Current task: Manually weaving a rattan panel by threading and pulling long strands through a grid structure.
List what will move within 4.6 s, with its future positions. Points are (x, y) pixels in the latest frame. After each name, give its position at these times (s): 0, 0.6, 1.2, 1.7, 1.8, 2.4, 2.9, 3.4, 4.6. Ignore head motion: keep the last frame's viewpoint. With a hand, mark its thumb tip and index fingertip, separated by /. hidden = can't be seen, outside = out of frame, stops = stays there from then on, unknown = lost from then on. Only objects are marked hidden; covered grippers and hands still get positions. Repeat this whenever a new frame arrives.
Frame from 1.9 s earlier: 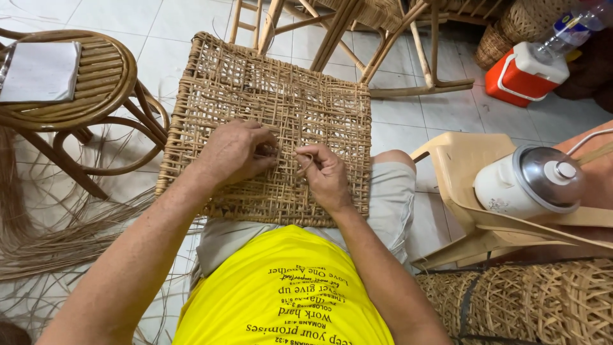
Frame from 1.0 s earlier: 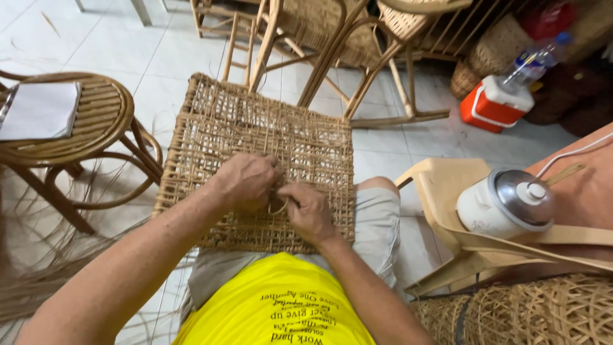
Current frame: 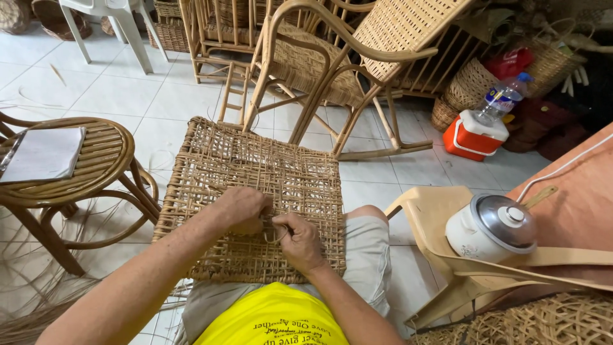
thin rattan strand: (282, 234) (295, 221) (290, 224) (292, 220) (291, 215) (286, 215) (262, 246) (265, 235) (273, 207)
left hand: (254, 227)/(253, 216) (258, 217)/(258, 212) (258, 221)/(260, 213) (248, 242)/(255, 231) (247, 242)/(254, 230) (248, 243)/(255, 228) (256, 220)/(262, 215) (256, 213)/(260, 214) (267, 174)/(266, 179)
right hand: (275, 224)/(270, 223) (284, 215)/(283, 211) (282, 217)/(280, 215) (283, 208)/(282, 204) (282, 206)/(281, 201) (277, 211)/(274, 206) (272, 232)/(265, 232) (272, 233)/(267, 234) (270, 221)/(267, 219)

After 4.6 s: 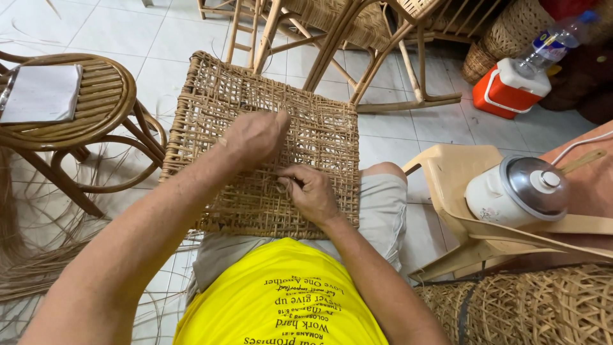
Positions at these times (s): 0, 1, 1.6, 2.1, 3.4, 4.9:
thin rattan strand: (284, 165) (296, 131) (292, 110) (302, 119) (304, 142) (300, 141)
left hand: (278, 128)/(278, 133) (272, 211)/(275, 170) (272, 225)/(274, 177) (273, 234)/(275, 184) (278, 163)/(278, 153) (275, 161)/(277, 152)
right hand: (281, 179)/(277, 177) (285, 143)/(283, 146) (286, 119)/(288, 126) (295, 110)/(304, 101) (305, 138)/(305, 132) (306, 136)/(299, 135)

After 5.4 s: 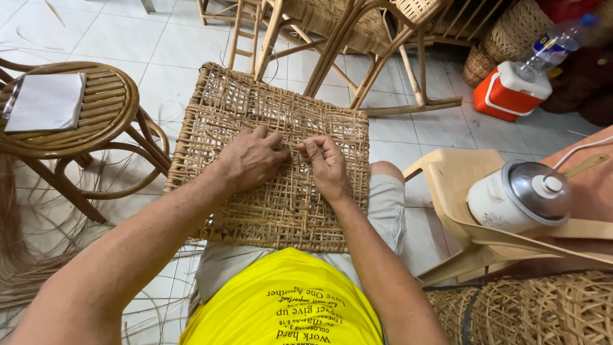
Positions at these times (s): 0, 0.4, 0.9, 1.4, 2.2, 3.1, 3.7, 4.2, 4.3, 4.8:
thin rattan strand: (300, 147) (304, 150) (305, 147) (302, 162) (307, 160) (307, 158) (307, 161) (302, 153) (306, 155) (306, 151)
left hand: (274, 164)/(282, 156) (272, 158)/(273, 151) (268, 155)/(275, 146) (274, 148)/(281, 150) (271, 153)/(270, 154) (276, 150)/(271, 151) (279, 154)/(280, 153) (280, 153)/(283, 154) (280, 153)/(284, 154) (281, 155)/(279, 150)
right hand: (309, 142)/(303, 142) (311, 139)/(306, 139) (302, 138)/(299, 138) (295, 159)/(292, 157) (301, 156)/(298, 153) (303, 153)/(300, 151) (302, 152)/(302, 151) (298, 150)/(296, 147) (298, 151)/(297, 148) (301, 147)/(298, 144)

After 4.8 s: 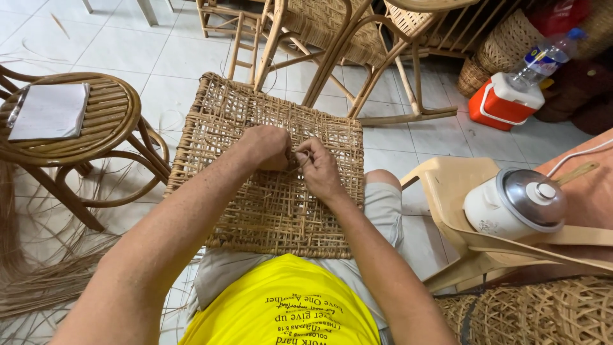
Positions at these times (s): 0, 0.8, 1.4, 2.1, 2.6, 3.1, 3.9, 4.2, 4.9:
thin rattan strand: (304, 158) (304, 157) (304, 159) (297, 166) (292, 168) (293, 173) (294, 168) (294, 154) (303, 130)
left hand: (279, 163)/(277, 157) (278, 165)/(283, 163) (277, 167)/(282, 164) (278, 166)/(282, 163) (278, 163)/(280, 160) (277, 166)/(280, 160) (281, 155)/(279, 155) (281, 146)/(282, 143) (301, 116)/(303, 117)
right hand: (299, 154)/(296, 152) (304, 149)/(301, 148) (303, 149)/(301, 148) (295, 162)/(291, 162) (295, 169)/(289, 171) (297, 170)/(291, 173) (295, 170)/(293, 176) (294, 168)/(291, 172) (289, 147)/(287, 145)

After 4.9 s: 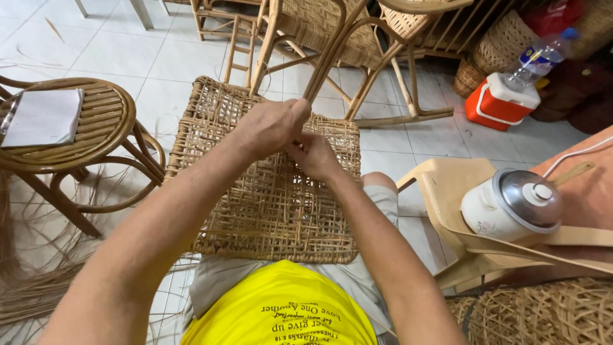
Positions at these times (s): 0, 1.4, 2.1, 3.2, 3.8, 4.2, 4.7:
thin rattan strand: (300, 134) (289, 124) (292, 134) (289, 137) hidden hidden hidden
left hand: (297, 121)/(299, 122) (286, 195)/(277, 150) (288, 196)/(279, 153) (289, 196)/(280, 154) (251, 201)/(255, 163) (140, 238)/(127, 185) (168, 163)/(156, 123)
right hand: (285, 151)/(283, 150) (286, 113)/(293, 106) (288, 127)/(282, 117) (286, 135)/(283, 130) (340, 156)/(349, 130) (352, 206)/(372, 183) (350, 183)/(358, 172)

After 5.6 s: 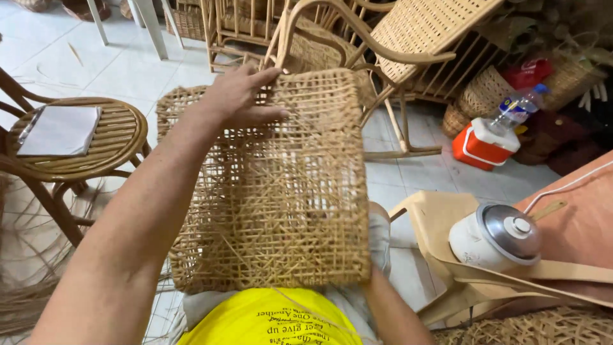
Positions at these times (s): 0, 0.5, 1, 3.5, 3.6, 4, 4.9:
square woven rattan panel: (270, 182) (255, 190) (264, 189) (276, 207) (281, 206) (274, 225) (205, 200)
long rattan strand: hidden hidden (263, 90) (283, 81) (279, 77) (270, 91) (256, 100)
left hand: (288, 112)/(281, 68) (271, 132)/(280, 95) (231, 98)/(238, 90) unknown
right hand: (351, 191)/(329, 194) (354, 170)/(352, 162) (372, 170)/(371, 156) (318, 124)/(310, 112) (316, 128)/(309, 114) (318, 138)/(305, 130) (338, 154)/(362, 111)

